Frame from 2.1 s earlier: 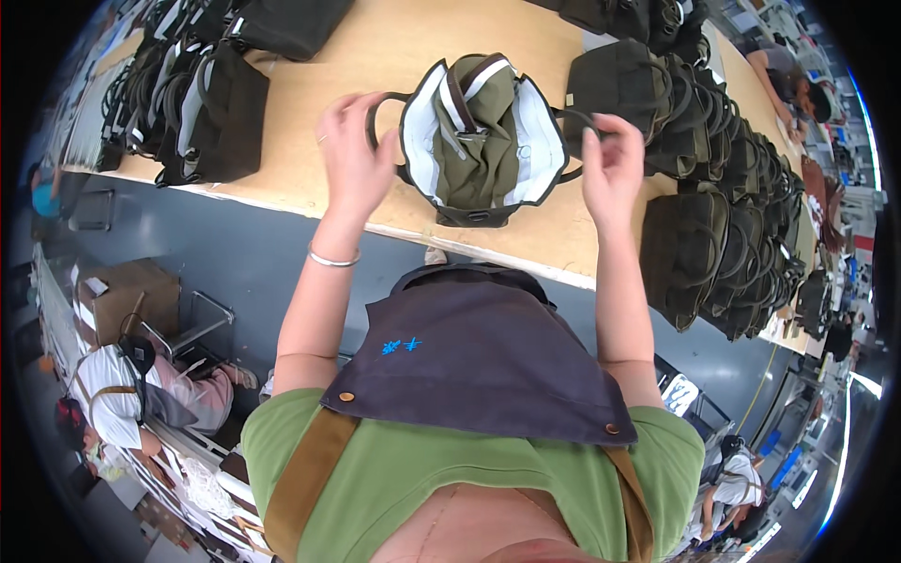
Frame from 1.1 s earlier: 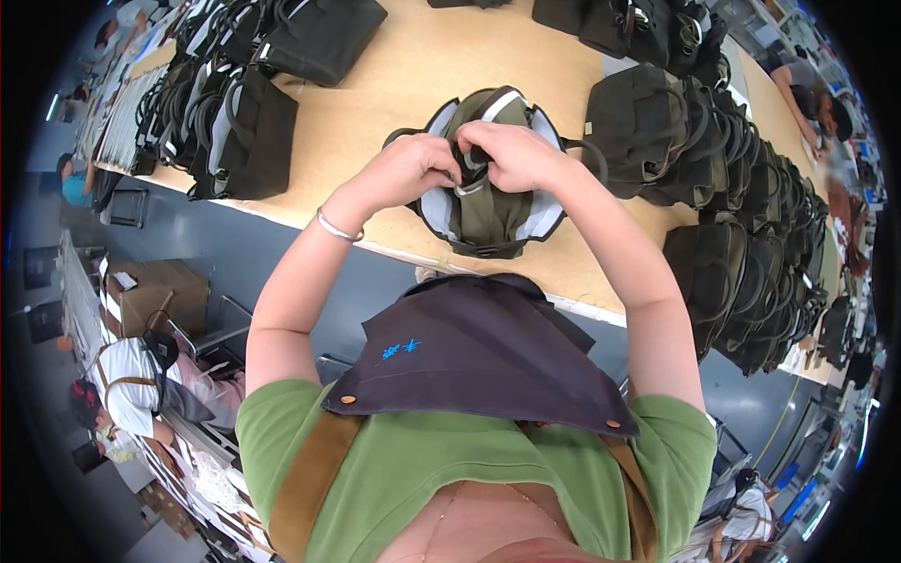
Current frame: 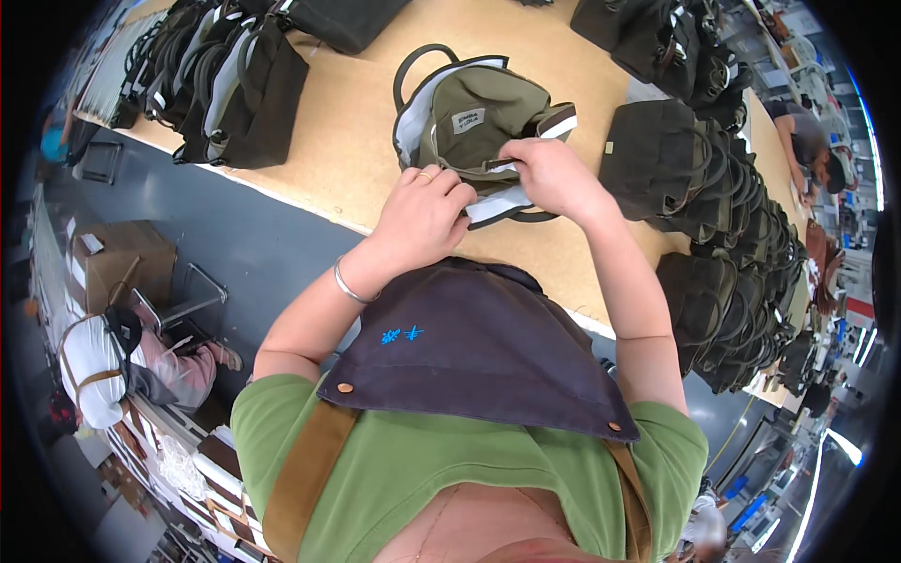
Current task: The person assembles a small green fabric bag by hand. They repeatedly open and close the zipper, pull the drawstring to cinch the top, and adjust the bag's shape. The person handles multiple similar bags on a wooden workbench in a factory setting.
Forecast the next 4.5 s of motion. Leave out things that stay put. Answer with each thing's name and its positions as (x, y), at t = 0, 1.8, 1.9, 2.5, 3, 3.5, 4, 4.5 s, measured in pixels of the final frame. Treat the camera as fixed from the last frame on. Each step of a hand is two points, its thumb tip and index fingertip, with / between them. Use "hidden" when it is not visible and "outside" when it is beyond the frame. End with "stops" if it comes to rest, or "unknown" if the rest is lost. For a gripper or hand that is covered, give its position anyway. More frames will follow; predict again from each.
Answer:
olive green fabric handbag with lining: (476, 141) (494, 210) (494, 210) (488, 208) (485, 211) stops
left hand: (453, 213)/(469, 199) (523, 196)/(513, 183) (522, 195)/(511, 182) (519, 192)/(503, 176) (519, 193)/(502, 177) (513, 196)/(494, 183) (513, 194)/(492, 184) (517, 199)/(503, 183)
right hand: (516, 164)/(506, 160) (554, 182)/(534, 178) (554, 182)/(534, 177) (544, 180)/(528, 175) (548, 180)/(530, 181) (546, 184)/(528, 187) (540, 190)/(528, 189) (540, 200)/(530, 193)

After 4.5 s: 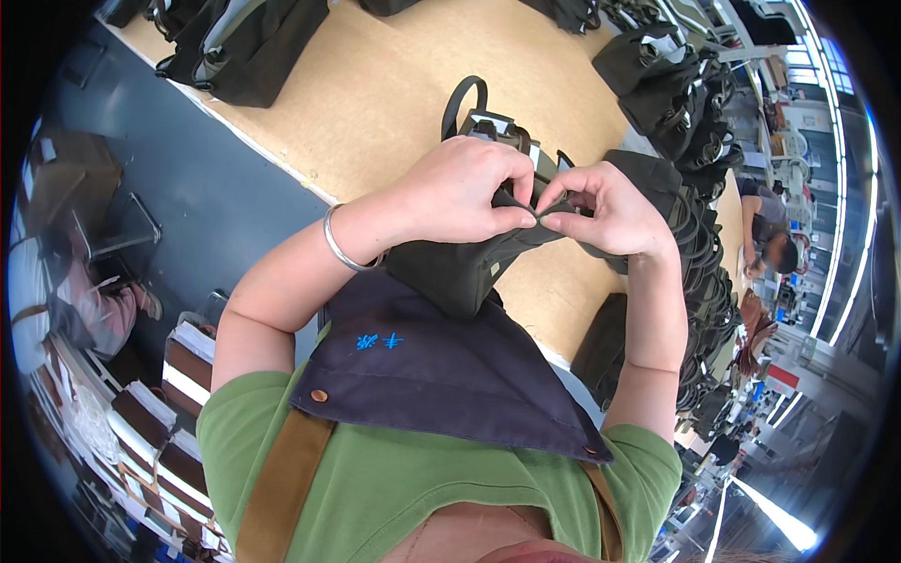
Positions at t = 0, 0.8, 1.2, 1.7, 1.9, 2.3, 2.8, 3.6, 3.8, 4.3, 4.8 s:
olive green fabric handbag with lining: (486, 225) (481, 211) (484, 212) (482, 212) (481, 212) (481, 213) (478, 212) (474, 213) (473, 216) (469, 212) (466, 214)
left hand: (527, 220)/(518, 200) (521, 208)/(513, 177) (516, 203)/(507, 175) (516, 203)/(516, 178) (510, 199)/(508, 187) (520, 189)/(510, 181) (514, 178)/(504, 177) (518, 186)/(506, 174) (516, 202)/(517, 176) (518, 206)/(509, 192) (512, 212)/(500, 201)
right hand: (546, 227)/(537, 217) (542, 182)/(530, 172) (535, 173)/(529, 171) (529, 167)/(526, 168) (523, 170)/(520, 169) (530, 175)/(527, 172) (533, 172)/(525, 171) (536, 181)/(533, 180) stops

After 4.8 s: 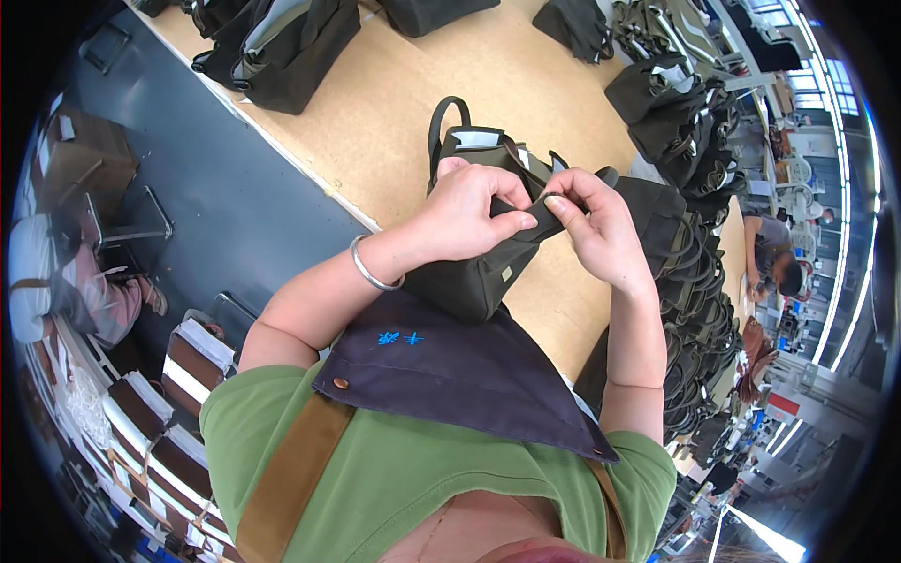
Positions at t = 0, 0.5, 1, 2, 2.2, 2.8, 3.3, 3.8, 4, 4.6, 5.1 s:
olive green fabric handbag with lining: (486, 228) (484, 227) (483, 227) (504, 184) (497, 178) (503, 182) (502, 179) (505, 181) (528, 216) (534, 224) (532, 223)
left hand: (529, 228)/(518, 218) (524, 220)/(519, 208) (522, 205)/(521, 196) (468, 211)/(494, 184) (455, 227)/(479, 196) (472, 195)/(479, 184) (464, 241)/(466, 234) (469, 222)/(472, 217) (508, 216)/(512, 203) (513, 215)/(515, 195) (510, 216)/(513, 195)
right hand: (550, 203)/(550, 197) (544, 198)/(544, 193) (544, 202)/(544, 189) (568, 243)/(564, 235) (521, 234)/(532, 220) (500, 228)/(503, 218) (487, 221)/(485, 217) (493, 228)/(497, 225) (528, 222)/(534, 222) (540, 233)/(537, 231) (536, 234)/(533, 232)

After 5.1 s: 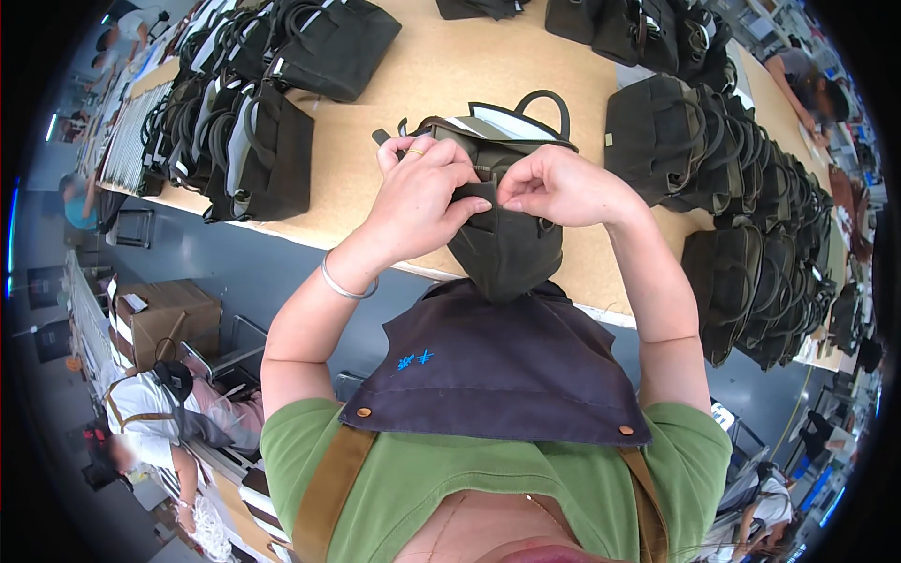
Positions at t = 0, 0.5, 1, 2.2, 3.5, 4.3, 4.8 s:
left hand: (476, 205)/(468, 186) (481, 207)/(474, 190) (492, 205)/(479, 195) (494, 189)/(478, 187) (478, 178)/(478, 178) (483, 178)/(484, 177) (478, 188)/(480, 187)
right hand: (511, 207)/(509, 207) (505, 219)/(511, 216) (510, 223)/(521, 221) (514, 202)/(520, 206) (497, 212)/(507, 198) (498, 205)/(502, 200) (534, 227)/(539, 201)

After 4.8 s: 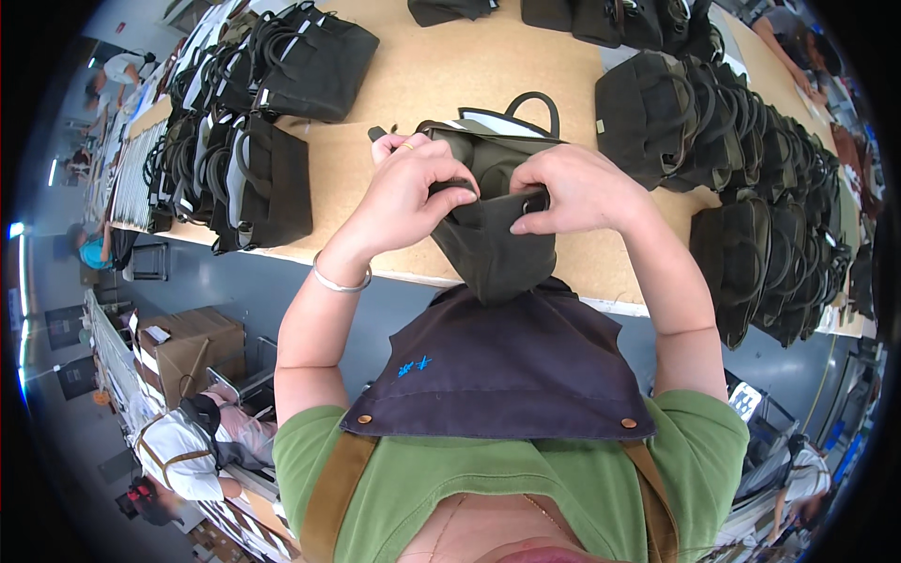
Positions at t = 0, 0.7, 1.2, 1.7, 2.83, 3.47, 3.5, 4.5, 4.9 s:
olive green fabric handbag with lining: (490, 204) (498, 206) (494, 210) (493, 183) (490, 179) (479, 171) stops
left hand: (464, 197)/(465, 196) (493, 223)/(492, 214) (477, 222)/(478, 211) (477, 235)/(473, 213) (397, 184)/(392, 174) (459, 220)/(463, 209) (456, 219)/(462, 207) (461, 157)/(457, 154) (506, 235)/(516, 221)
right hand: (525, 228)/(529, 201) (548, 218)/(530, 205) (524, 220)/(521, 218) (550, 225)/(554, 215) (617, 168)/(599, 169) (507, 207)/(501, 198) (511, 203)/(507, 196) (527, 193)/(527, 187) (518, 202)/(525, 193)

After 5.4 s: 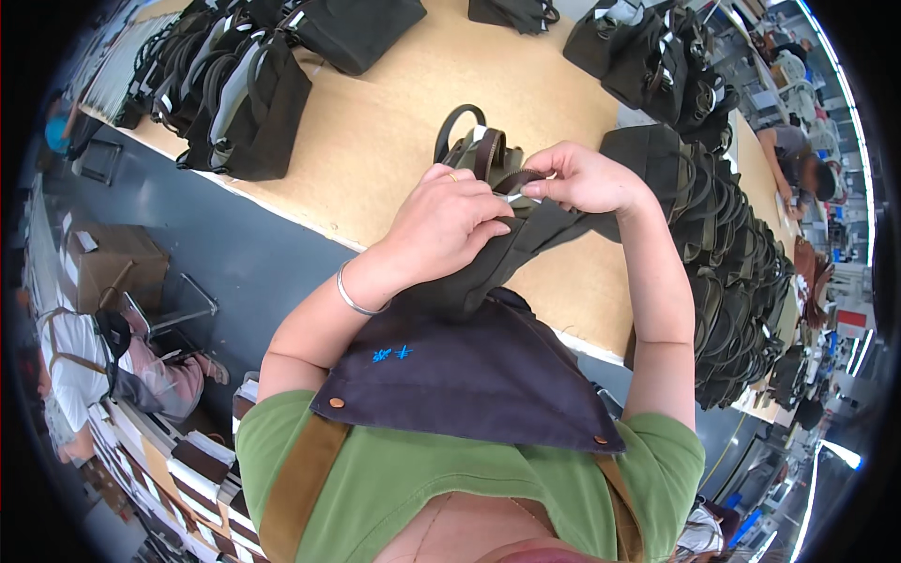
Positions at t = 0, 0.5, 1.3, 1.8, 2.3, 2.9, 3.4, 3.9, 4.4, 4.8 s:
olive green fabric handbag with lining: (489, 225) (475, 225) (455, 228) (452, 232) (453, 232) (450, 234) (443, 234) (428, 230) stops
left hand: (501, 229)/(502, 218) (484, 223)/(479, 210) (482, 226)/(467, 212) (484, 229)/(470, 220) (482, 230)/(465, 218) (486, 233)/(471, 219) (474, 236)/(467, 214) (467, 191)/(459, 182) (465, 178)/(464, 174) (467, 180)/(468, 176)
right hand: (523, 193)/(521, 197) (518, 202)/(505, 196) (510, 200)/(492, 202) (523, 202)/(498, 211) (522, 209)/(498, 215) (507, 225)/(495, 217) (500, 224)/(493, 219) (485, 209)/(488, 165) (497, 190)/(502, 179) (493, 188)/(500, 183)

